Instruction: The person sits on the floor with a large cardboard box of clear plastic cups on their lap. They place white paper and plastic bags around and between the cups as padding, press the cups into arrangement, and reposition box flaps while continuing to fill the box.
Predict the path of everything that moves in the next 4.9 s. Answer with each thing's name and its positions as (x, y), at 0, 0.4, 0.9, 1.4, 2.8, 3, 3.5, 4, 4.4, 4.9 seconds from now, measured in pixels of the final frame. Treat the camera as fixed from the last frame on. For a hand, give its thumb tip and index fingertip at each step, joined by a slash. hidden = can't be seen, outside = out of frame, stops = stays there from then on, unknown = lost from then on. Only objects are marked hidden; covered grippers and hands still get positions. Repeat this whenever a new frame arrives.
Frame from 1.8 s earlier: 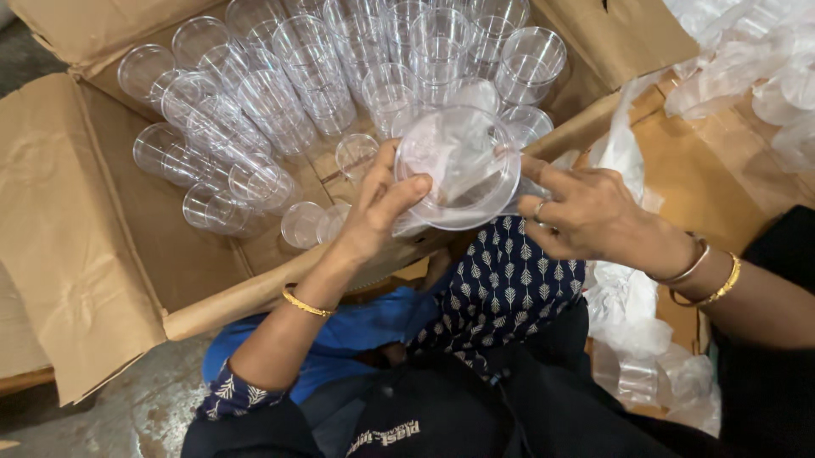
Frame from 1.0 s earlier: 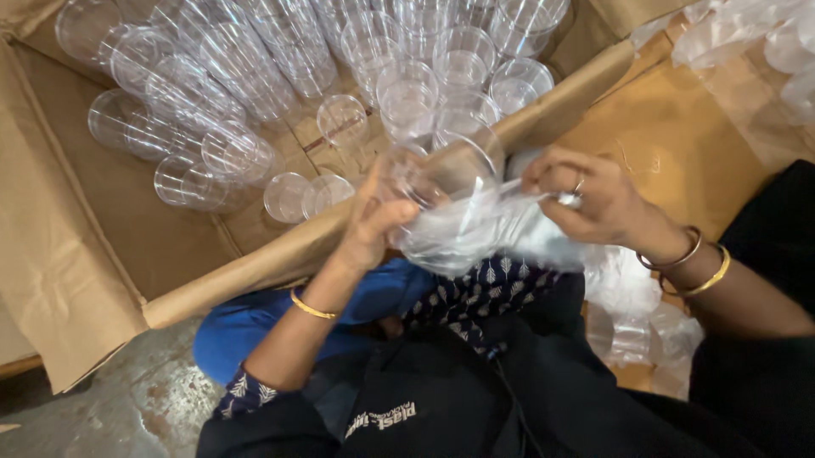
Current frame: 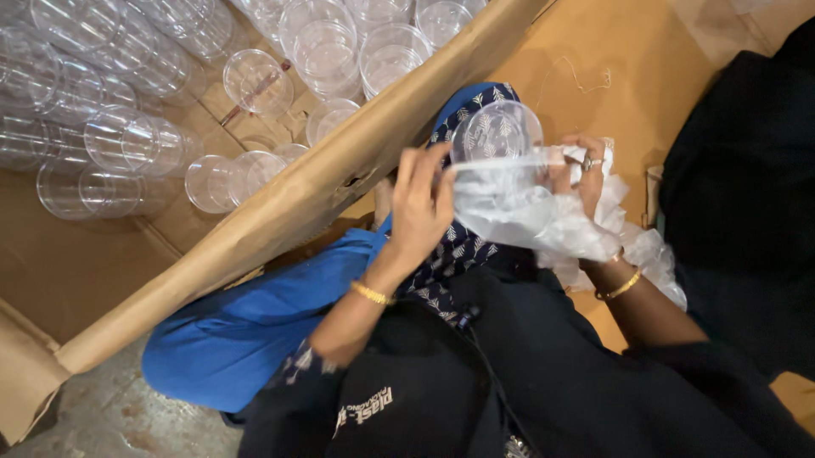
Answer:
clear plastic cup: (498, 145) (498, 145) (479, 158) (549, 172) hidden hidden hidden hidden hidden hidden
thin translucent plastic bag: (507, 197) (497, 165) (477, 154) (563, 139) hidden hidden hidden hidden hidden hidden
bundle of white plastic bags: (583, 223) (568, 206) (537, 212) (668, 101) outside outside (523, 42) outside stops
clear plastic cup: (257, 83) (257, 83) (257, 83) (257, 83) (263, 88) (259, 79) outside hidden hidden hidden
clear plastic cup: (259, 178) (259, 178) (259, 178) (259, 178) (259, 178) (259, 178) (259, 178) (264, 158) (125, 59) hidden
left hand: (447, 173)/(444, 147) (449, 144)/(447, 136) (433, 131)/(444, 139) (489, 189)/(491, 147) (286, 112)/(269, 55) (275, 90)/(242, 24) (303, 35)/outside (296, 195)/(297, 130) (208, 112)/(116, 2) outside
right hand: (549, 156)/(562, 143) (526, 157)/(533, 138) (501, 165)/(505, 142) (616, 53)/(620, 50) outside outside outside (357, 116)/(323, 106) (364, 126)/(336, 119) (366, 119)/(335, 120)

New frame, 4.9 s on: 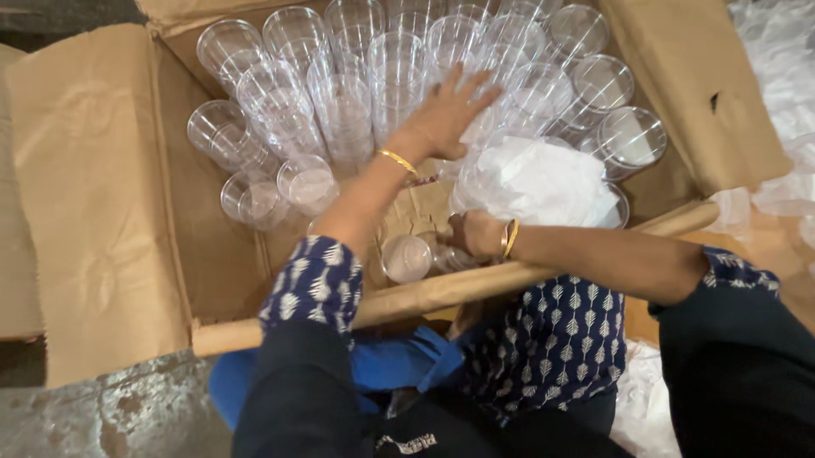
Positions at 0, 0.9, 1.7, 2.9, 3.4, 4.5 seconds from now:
bundle of white plastic bags: (541, 182) (671, 212) (640, 187) (577, 338) (586, 326) (580, 318)
clear plastic cup: (333, 240) (329, 242) (513, 202) hidden hidden hidden
left hand: (458, 145)/(497, 89) (326, 263)/(356, 228) (460, 244)/(507, 164) (565, 317)/(567, 293) (562, 313)/(558, 302) (516, 281)/(520, 285)
right hand: (469, 248)/(441, 236) (564, 242)/(558, 142) (567, 180)/(569, 126) (599, 280)/(614, 269) (568, 291)/(575, 295) (563, 296)/(572, 291)

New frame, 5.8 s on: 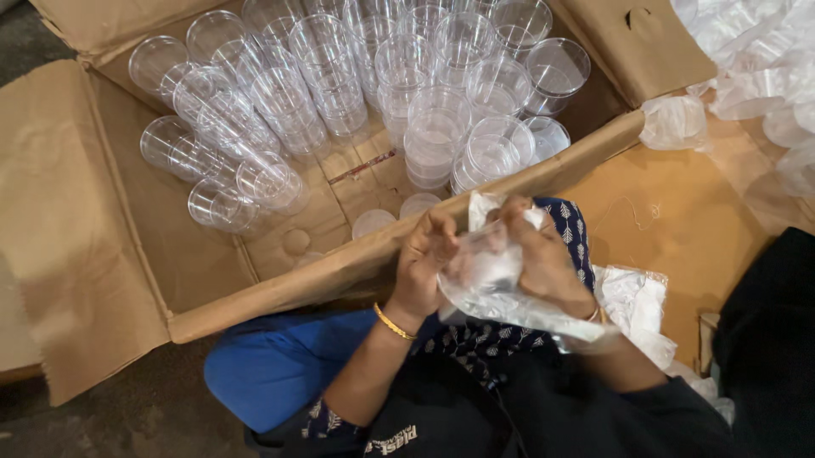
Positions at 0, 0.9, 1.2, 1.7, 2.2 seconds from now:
bundle of white plastic bags: (509, 248) (629, 166) (655, 160) (591, 193) (598, 210)
thin translucent plastic bag: (497, 282) (502, 182) (503, 138) (516, 135) (542, 296)
clear plastic cup: (498, 150) (498, 150) (504, 153) (519, 147) (534, 335)
left hand: (447, 236)/(448, 236) (461, 149)/(455, 151) (478, 159)/(470, 147) (463, 133)/(495, 133) (532, 358)/(543, 340)
right hand: (511, 213)/(505, 229) (543, 140)/(545, 128) (546, 145)/(543, 141) (581, 133)/(571, 119) (593, 146)/(588, 144)

